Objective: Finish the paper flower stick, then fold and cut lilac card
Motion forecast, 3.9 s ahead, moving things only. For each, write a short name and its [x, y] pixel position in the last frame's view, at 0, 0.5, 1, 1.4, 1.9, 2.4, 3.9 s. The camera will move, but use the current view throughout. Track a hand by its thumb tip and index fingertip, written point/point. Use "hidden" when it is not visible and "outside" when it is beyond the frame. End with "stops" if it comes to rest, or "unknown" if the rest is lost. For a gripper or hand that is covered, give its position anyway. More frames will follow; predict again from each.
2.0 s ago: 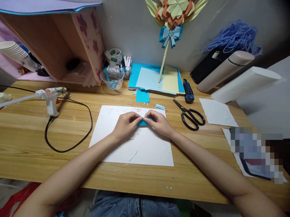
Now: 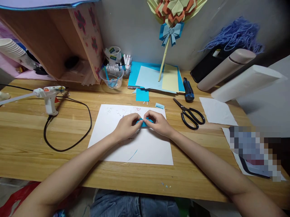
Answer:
small folded blue paper: [144, 123] [143, 121] [145, 125] [145, 129] [145, 130] [145, 129] [144, 125]
right hand: [144, 120]/[144, 121] [145, 116]/[146, 117] [146, 120]/[147, 122] [147, 126]/[147, 125] [148, 126]/[147, 126] [147, 126]/[147, 127] [148, 122]/[147, 124]

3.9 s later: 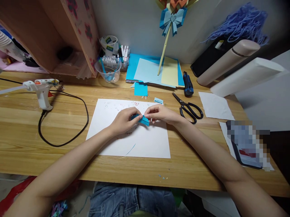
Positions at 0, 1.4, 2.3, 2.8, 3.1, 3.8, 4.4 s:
small folded blue paper: [142, 120] [142, 119] [142, 120] [141, 119] [141, 119] [142, 115] [140, 114]
left hand: [142, 116]/[142, 119] [141, 116]/[140, 119] [142, 115]/[139, 118] [142, 115]/[141, 116] [142, 115]/[141, 116] [142, 112]/[142, 112] [140, 110]/[140, 115]
right hand: [146, 117]/[145, 119] [145, 116]/[145, 118] [144, 118]/[146, 118] [143, 119]/[145, 119] [142, 119]/[145, 119] [143, 114]/[147, 115] [141, 113]/[143, 113]

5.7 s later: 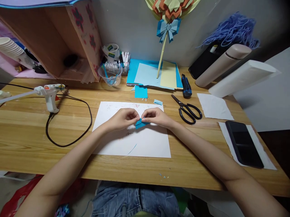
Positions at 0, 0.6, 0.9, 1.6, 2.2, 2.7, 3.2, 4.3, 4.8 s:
right hand: [142, 122]/[142, 120] [141, 120]/[142, 119] [142, 120]/[143, 119] [142, 121]/[143, 119] [141, 120]/[143, 119] [141, 117]/[144, 117] [142, 116]/[143, 117] [144, 116]/[143, 118] [143, 117]/[143, 119]

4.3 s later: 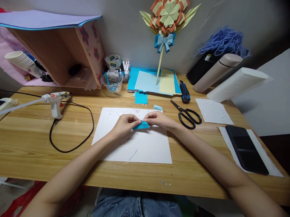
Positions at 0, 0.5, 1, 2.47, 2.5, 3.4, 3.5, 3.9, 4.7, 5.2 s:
right hand: [144, 121]/[144, 123] [144, 123]/[143, 125] [143, 121]/[144, 123] [144, 122]/[141, 121] [144, 122]/[141, 121] [142, 125]/[141, 117] [142, 124]/[142, 118] [143, 120]/[142, 119] [147, 121]/[139, 119] [143, 119]/[143, 122]

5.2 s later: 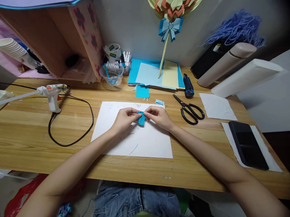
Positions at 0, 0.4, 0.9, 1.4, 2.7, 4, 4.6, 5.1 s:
left hand: [143, 115]/[141, 113] [143, 115]/[142, 114] [143, 114]/[142, 116] [143, 112]/[141, 115] [144, 112]/[146, 117] [142, 114]/[145, 116] [144, 117]/[145, 123] [143, 118]/[142, 127]
right hand: [144, 114]/[144, 116] [144, 115]/[145, 115] [144, 115]/[145, 115] [144, 114]/[145, 115] [148, 114]/[142, 110] [144, 114]/[144, 115] [144, 115]/[145, 116] [145, 115]/[146, 117]

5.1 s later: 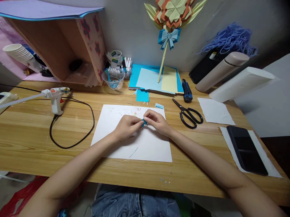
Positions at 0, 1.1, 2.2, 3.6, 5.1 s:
small folded blue paper: [145, 122] [144, 116] [141, 116] [77, 125] [39, 134]
white hot glue gun: [56, 98] [56, 98] [56, 98] [56, 98] [59, 107]
left hand: [144, 122]/[142, 130] [143, 114]/[143, 120] [144, 117]/[142, 119] [73, 125]/[77, 120] [33, 133]/[36, 133]
right hand: [145, 118]/[146, 121] [145, 118]/[147, 119] [145, 116]/[146, 119] [73, 124]/[78, 121] [53, 123]/[56, 122]

